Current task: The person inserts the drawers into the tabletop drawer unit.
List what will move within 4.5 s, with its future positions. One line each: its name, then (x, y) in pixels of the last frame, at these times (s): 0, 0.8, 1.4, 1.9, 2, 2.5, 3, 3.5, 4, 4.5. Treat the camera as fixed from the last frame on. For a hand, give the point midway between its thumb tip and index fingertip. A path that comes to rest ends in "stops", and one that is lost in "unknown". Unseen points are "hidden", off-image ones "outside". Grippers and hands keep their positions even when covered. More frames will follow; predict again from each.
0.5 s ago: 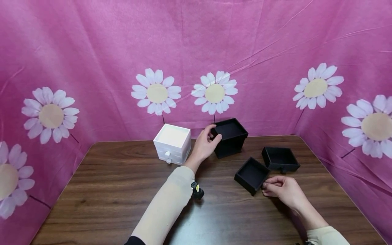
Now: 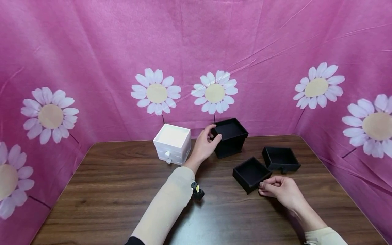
small black drawer: (252, 174) (248, 169) (242, 164) (241, 162) (240, 162) (237, 159) (235, 158) (235, 156) (234, 156) (233, 154)
right hand: (266, 188) (261, 182) (255, 177) (252, 174) (251, 174) (248, 172) (246, 171) (245, 169) (244, 169) (243, 166)

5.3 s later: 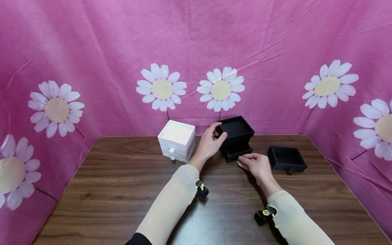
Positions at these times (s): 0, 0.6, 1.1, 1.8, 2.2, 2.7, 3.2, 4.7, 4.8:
right hand: (245, 159) (243, 154) (241, 152) (245, 156) (250, 157) (259, 160) (269, 165) (295, 172) (296, 172)

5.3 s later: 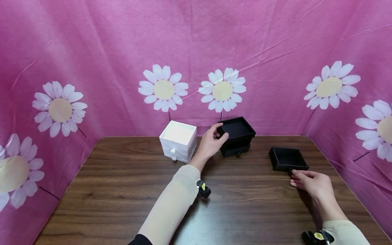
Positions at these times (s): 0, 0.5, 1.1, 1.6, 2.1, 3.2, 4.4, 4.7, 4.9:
small black drawer: (288, 159) (289, 159) (289, 160) (289, 161) (286, 161) (273, 158) (252, 155) (249, 153) (248, 153)
right hand: (298, 174) (297, 172) (299, 173) (299, 173) (297, 173) (286, 170) (263, 166) (260, 165) (259, 164)

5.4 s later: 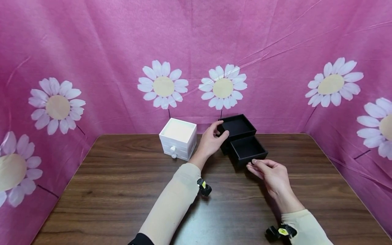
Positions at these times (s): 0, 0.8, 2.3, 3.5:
small black drawer: (248, 150) (246, 149) (242, 144) (239, 141)
right hand: (258, 162) (256, 161) (250, 152) (247, 145)

